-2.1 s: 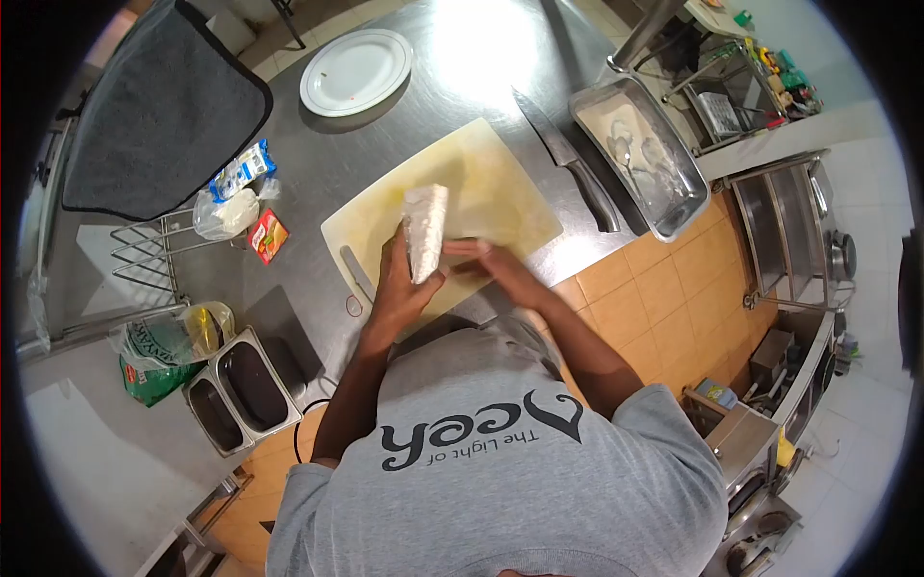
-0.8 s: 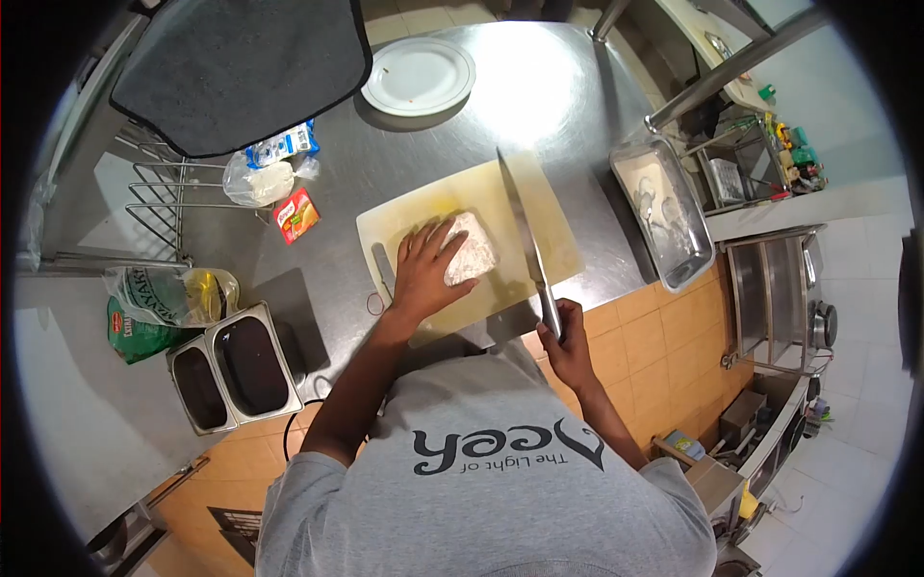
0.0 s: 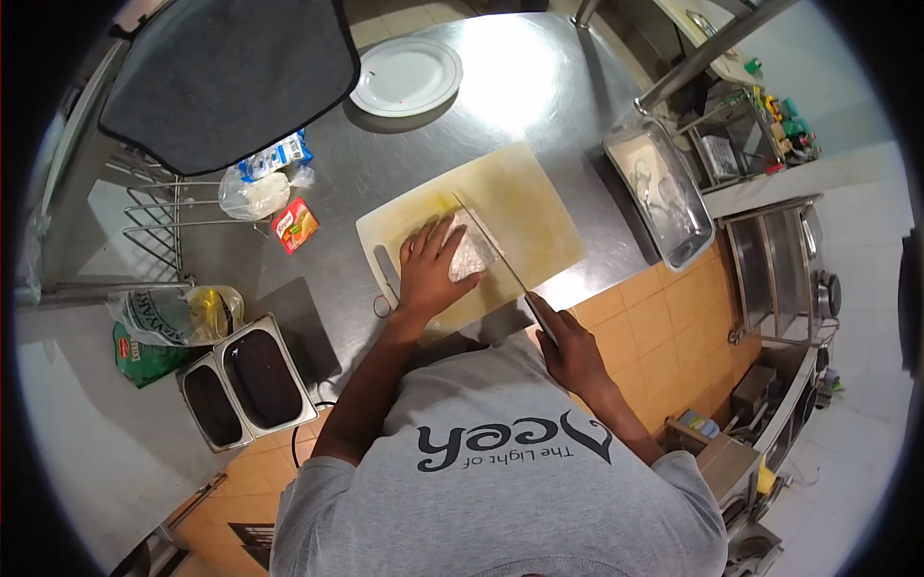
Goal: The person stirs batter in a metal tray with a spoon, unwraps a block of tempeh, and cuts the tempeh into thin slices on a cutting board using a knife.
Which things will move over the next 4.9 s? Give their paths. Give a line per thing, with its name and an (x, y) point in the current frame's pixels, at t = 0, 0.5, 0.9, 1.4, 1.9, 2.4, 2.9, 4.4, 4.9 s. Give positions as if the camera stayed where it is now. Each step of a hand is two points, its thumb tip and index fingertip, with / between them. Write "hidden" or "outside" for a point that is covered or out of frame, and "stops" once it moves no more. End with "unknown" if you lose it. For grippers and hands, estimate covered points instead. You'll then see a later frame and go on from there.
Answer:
left hand: (476, 276)/(463, 230) (478, 274)/(465, 228) (476, 274)/(464, 227) (463, 256)/(463, 230) stops

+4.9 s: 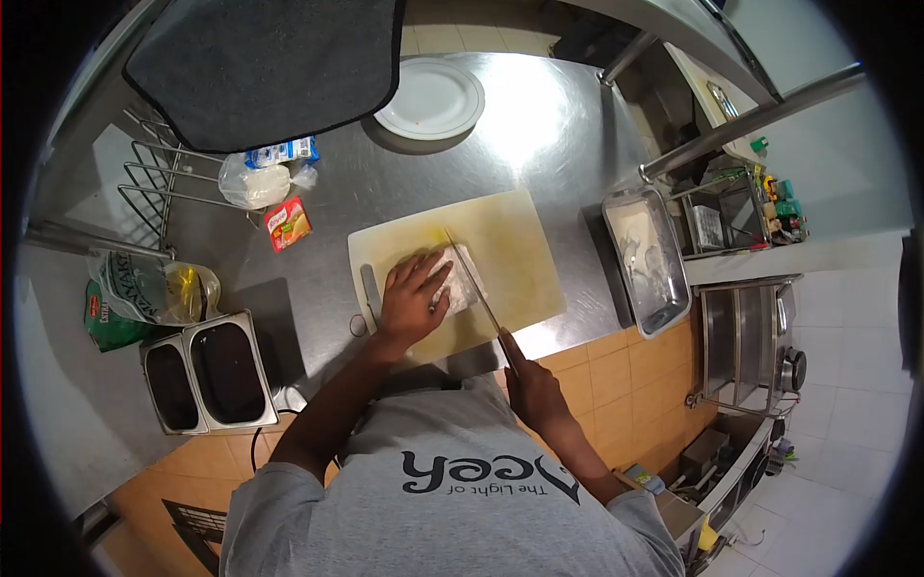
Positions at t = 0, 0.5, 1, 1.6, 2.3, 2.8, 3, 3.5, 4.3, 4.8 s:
white tempeh block: (452, 281) (452, 283) (452, 279) (455, 279) (454, 279) (454, 278) (455, 283) (448, 282) (356, 248) (326, 257)
large steel knife: (487, 306) (486, 308) (484, 307) (480, 301) (477, 296) (479, 300) (483, 314) (480, 311) (546, 292) (538, 302)
left hand: (445, 294)/(450, 266) (444, 292)/(449, 264) (444, 292)/(448, 265) (442, 292)/(452, 262) (443, 292)/(451, 263) (440, 289)/(448, 261) (441, 292)/(449, 262) (451, 319)/(448, 261) (364, 278)/(347, 227) (426, 285)/(444, 246)
right hand: (507, 373)/(505, 329) (504, 377)/(504, 331) (502, 372)/(502, 333) (498, 365)/(499, 327) (492, 355)/(493, 317) (492, 356)/(494, 320) (495, 372)/(499, 334) (490, 378)/(499, 339) (550, 350)/(563, 315) (542, 356)/(554, 321)

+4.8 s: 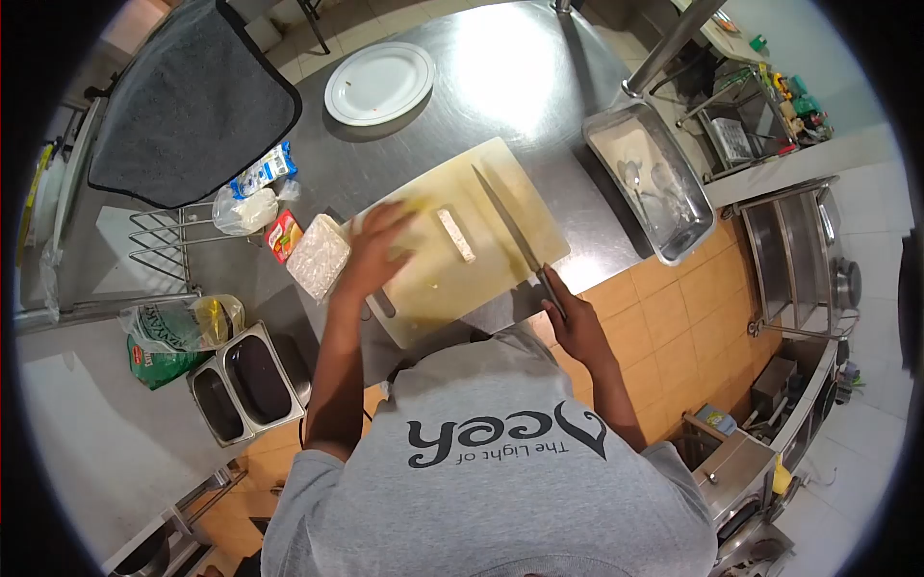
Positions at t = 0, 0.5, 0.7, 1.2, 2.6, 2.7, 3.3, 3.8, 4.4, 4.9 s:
large steel knife: (525, 248) (480, 323) (500, 313) (520, 282) (513, 272) (513, 273) (505, 268) (484, 268) (479, 271) (509, 258)
thick strip of tempeh: (456, 235) (456, 223) (437, 220) (422, 235) (444, 245) (445, 243) (430, 246) (434, 244) (436, 245) (450, 241)
left hand: (413, 258)/(417, 215) (436, 233)/(438, 218) (421, 227)/(417, 211) (422, 256)/(405, 225) (447, 277)/(437, 203) (451, 274)/(438, 203) (436, 273)/(434, 219) (452, 274)/(421, 223) (451, 273)/(423, 223) (454, 267)/(450, 221)
right hand: (544, 305)/(547, 265) (536, 367)/(515, 333) (549, 363)/(536, 325) (547, 342)/(547, 303) (533, 329)/(535, 292) (533, 331)/(534, 293) (529, 324)/(529, 285) (511, 322)/(509, 281) (507, 328)/(503, 287) (527, 317)/(530, 278)

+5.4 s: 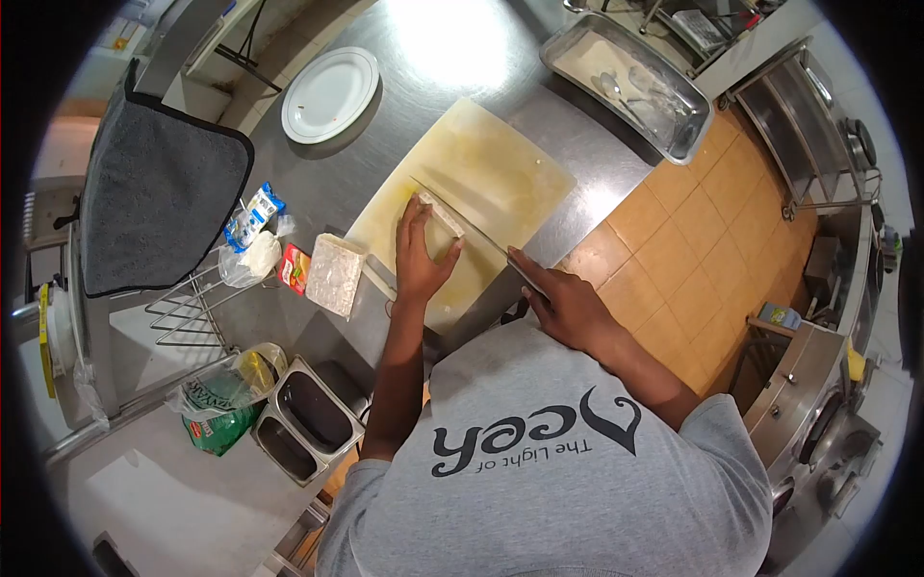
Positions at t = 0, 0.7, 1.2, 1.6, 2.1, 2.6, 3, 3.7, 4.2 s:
large steel knife: (487, 237) (477, 251) (473, 252) (471, 249) (471, 245) (466, 236) (476, 245) (489, 250) (508, 232)
right hand: (529, 294)/(514, 248) (520, 310)/(502, 262) (518, 322)/(495, 268) (518, 318)/(494, 266) (518, 310)/(493, 258) (509, 300)/(490, 248) (521, 307)/(498, 257) (542, 305)/(523, 265) (544, 300)/(549, 278)

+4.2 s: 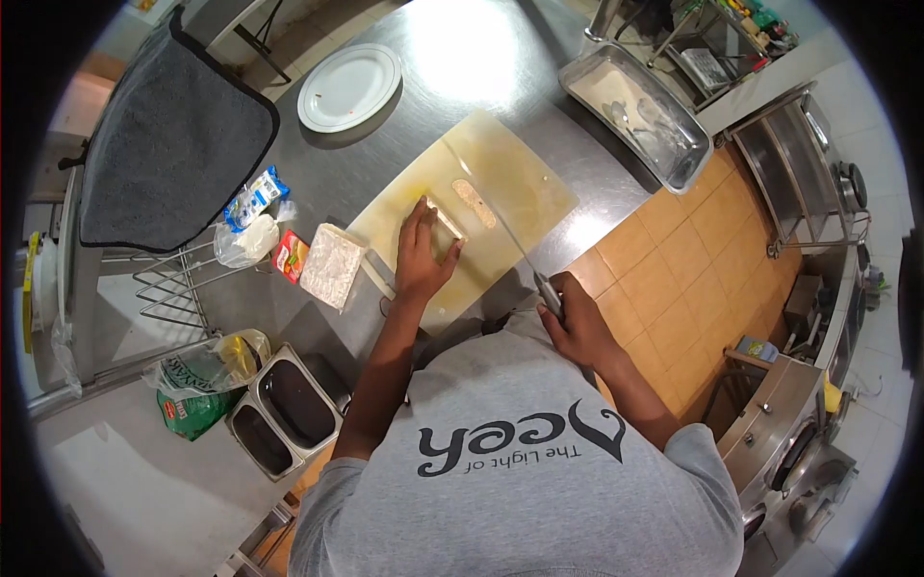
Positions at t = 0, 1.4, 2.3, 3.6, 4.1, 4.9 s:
large steel knife: (514, 239) (475, 254) (472, 254) (470, 245) (474, 243) (492, 257)
right hand: (542, 308)/(549, 287) (522, 323)/(494, 269) (518, 323)/(490, 269) (512, 310)/(488, 261) (515, 306)/(491, 255) (535, 319)/(515, 271)

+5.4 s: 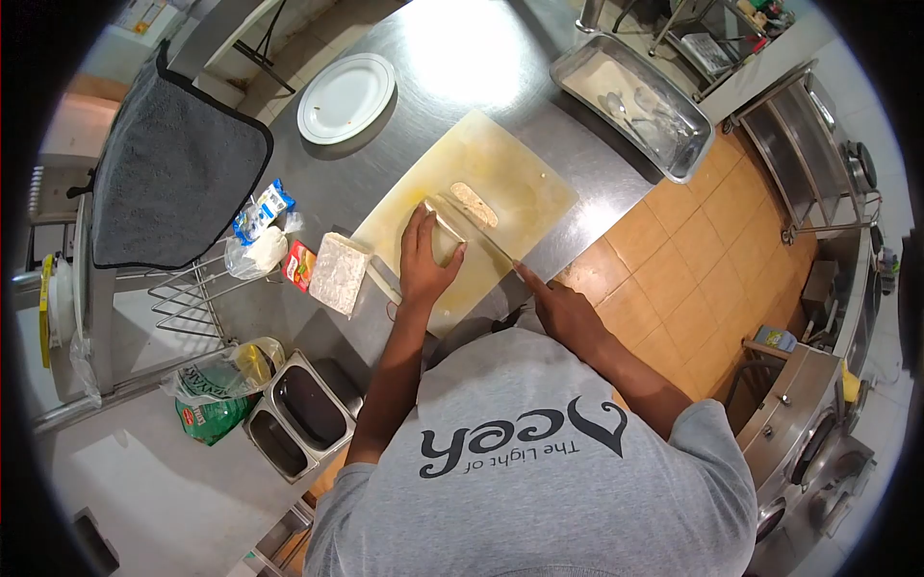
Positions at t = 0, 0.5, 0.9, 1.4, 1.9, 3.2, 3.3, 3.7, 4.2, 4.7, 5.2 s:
large steel knife: (497, 247) (516, 232) (504, 240) (506, 239) (511, 246) (478, 238) (476, 243) (471, 255) (470, 256) (469, 251) (470, 246)
thick strip of tempeh: (445, 222) (457, 214) (444, 223) (445, 237) (451, 233) (451, 240) (454, 239) (456, 241) (455, 240) (456, 238) (451, 234)
left hand: (461, 247)/(433, 213) (471, 239)/(445, 201) (462, 240)/(426, 205) (443, 246)/(426, 246) (464, 254)/(440, 206) (469, 268)/(437, 221) (473, 261)/(437, 219) (473, 259)/(437, 220) (472, 260)/(440, 222) stops
right hand: (541, 304)/(521, 261) (552, 295)/(541, 254) (545, 300)/(529, 255) (545, 296)/(531, 253) (546, 295)/(531, 254) (515, 301)/(498, 251) (513, 307)/(496, 259) (508, 310)/(490, 268) (506, 311)/(488, 271) (514, 312)/(487, 268) (513, 302)/(489, 261)

